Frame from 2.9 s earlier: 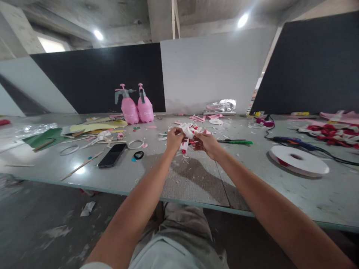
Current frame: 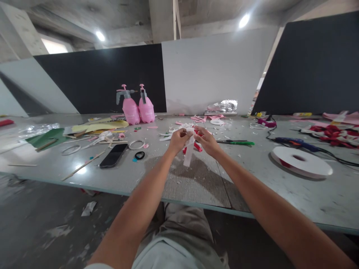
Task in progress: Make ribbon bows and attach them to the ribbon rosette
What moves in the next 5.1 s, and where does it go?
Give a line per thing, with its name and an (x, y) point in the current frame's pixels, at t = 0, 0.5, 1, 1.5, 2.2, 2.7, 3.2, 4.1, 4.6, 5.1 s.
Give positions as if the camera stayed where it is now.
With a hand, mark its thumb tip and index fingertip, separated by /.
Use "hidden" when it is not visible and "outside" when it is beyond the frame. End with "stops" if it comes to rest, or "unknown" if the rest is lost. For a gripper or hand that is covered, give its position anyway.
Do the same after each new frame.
left hand: (194, 132)/(190, 136) (191, 129)/(192, 136) (191, 130)/(189, 128) (191, 130)/(188, 128) (188, 133)/(187, 127) (190, 132)/(186, 130) (192, 132)/(193, 131) (187, 130)/(187, 128) (189, 131)/(189, 128) (195, 135)/(193, 124)
right hand: (194, 135)/(194, 127) (194, 135)/(198, 141) (194, 135)/(198, 140) (193, 136)/(199, 141) (194, 134)/(199, 138) (198, 131)/(204, 136) unknown

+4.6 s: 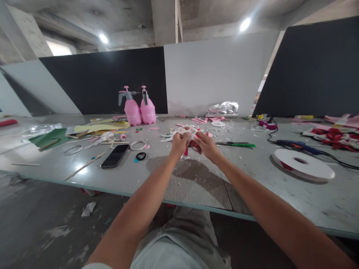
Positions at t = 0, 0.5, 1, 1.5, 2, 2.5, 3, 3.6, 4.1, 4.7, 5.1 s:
white printed ribbon bow: (192, 134) (196, 131) (196, 136) (186, 158) (190, 163) (192, 164) (189, 165) (193, 167) (189, 166) (191, 166) (191, 169)
left hand: (190, 132)/(190, 129) (196, 136)/(195, 125) (195, 143)/(198, 134) (184, 161)/(174, 138) (184, 172)/(176, 141) (187, 168)/(188, 149) (191, 173)/(180, 141) (188, 172)/(193, 147) (181, 180)/(183, 145) (185, 174)/(187, 152) (196, 180)/(181, 145)
right hand: (193, 137)/(191, 134) (201, 133)/(201, 125) (197, 134)/(194, 126) (190, 165)/(185, 160) (203, 166)/(196, 145) (206, 175)/(195, 148) (199, 173)/(196, 144) (208, 184)/(197, 146) (203, 176)/(198, 144) (210, 182)/(197, 150) (194, 172)/(191, 151)

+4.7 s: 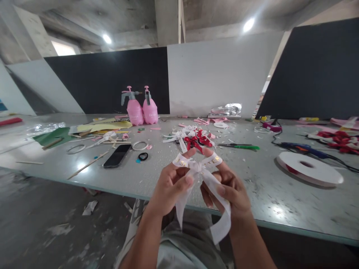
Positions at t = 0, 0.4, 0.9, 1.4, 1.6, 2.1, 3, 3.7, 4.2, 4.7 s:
white printed ribbon bow: (197, 168) (196, 172) (198, 171) (199, 173) (197, 171) (194, 170) (214, 162) (199, 181) (200, 174) (199, 173)
left hand: (191, 177)/(192, 153) (201, 183)/(185, 146) (205, 184)/(186, 145) (198, 173)/(192, 146) (199, 168)/(190, 146) (191, 167)/(189, 148) (202, 184)/(206, 169) (192, 167)/(188, 168) (198, 172)/(197, 176) (197, 172)/(195, 176)
right hand: (217, 186)/(202, 152) (200, 175)/(196, 153) (205, 178)/(205, 147) (205, 181)/(203, 145) (202, 176)/(199, 151) (195, 170)/(191, 167) (217, 156)/(214, 158) (202, 175)/(201, 163) (203, 166)/(203, 171) (207, 163)/(203, 158)

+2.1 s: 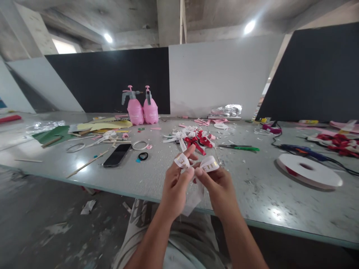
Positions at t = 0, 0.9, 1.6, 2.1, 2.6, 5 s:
white printed ribbon bow: (195, 170) (215, 162) (201, 182) (201, 175) (200, 173) (190, 154)
left hand: (193, 167)/(191, 148) (203, 184)/(207, 169) (194, 167)/(189, 168) (199, 172)/(198, 176) (199, 172)/(196, 176) (190, 153)/(186, 154)
right hand: (196, 170)/(192, 167) (219, 157)/(215, 158) (204, 175)/(203, 163) (204, 166)/(204, 171) (209, 163)/(204, 158) unknown

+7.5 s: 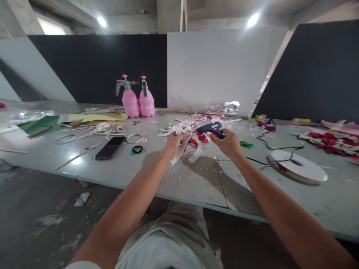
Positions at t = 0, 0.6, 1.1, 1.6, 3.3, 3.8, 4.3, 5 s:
white printed ribbon bow: (188, 135) (188, 135) (188, 136) (188, 136) (188, 132) (188, 131) (188, 130) (159, 118)
blue hot glue gun: (211, 129) (211, 129) (211, 128) (210, 127) hidden (259, 121) (241, 135) (241, 137)
left hand: (189, 133)/(187, 133) (186, 132)/(186, 134) (187, 133)/(186, 136) (186, 133)/(186, 136) (186, 131)/(184, 133) (186, 131)/(185, 133) (184, 128)/(183, 131) (153, 119)/(156, 121)

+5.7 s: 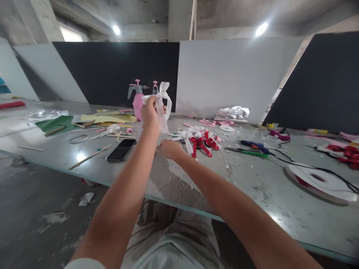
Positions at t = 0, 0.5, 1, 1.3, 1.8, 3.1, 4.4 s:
white printed ribbon bow: (161, 96) (153, 83) (158, 94) (186, 119) (189, 137) (196, 135) (197, 134)
black elastic hair tie: (153, 149) (157, 146) (170, 137) (201, 139) (198, 140) (198, 142) (198, 143)
left hand: (154, 96)/(158, 100) (143, 84)/(148, 86) (151, 92)/(153, 97) (181, 114)/(182, 118) (189, 131)/(189, 133) (201, 136)/(195, 135) (196, 137)/(191, 133)
right hand: (158, 148)/(161, 150) (159, 147)/(161, 147) (171, 140)/(169, 143) (204, 132)/(202, 138) (202, 136)/(202, 136) (203, 137)/(203, 136) (204, 137)/(206, 132)

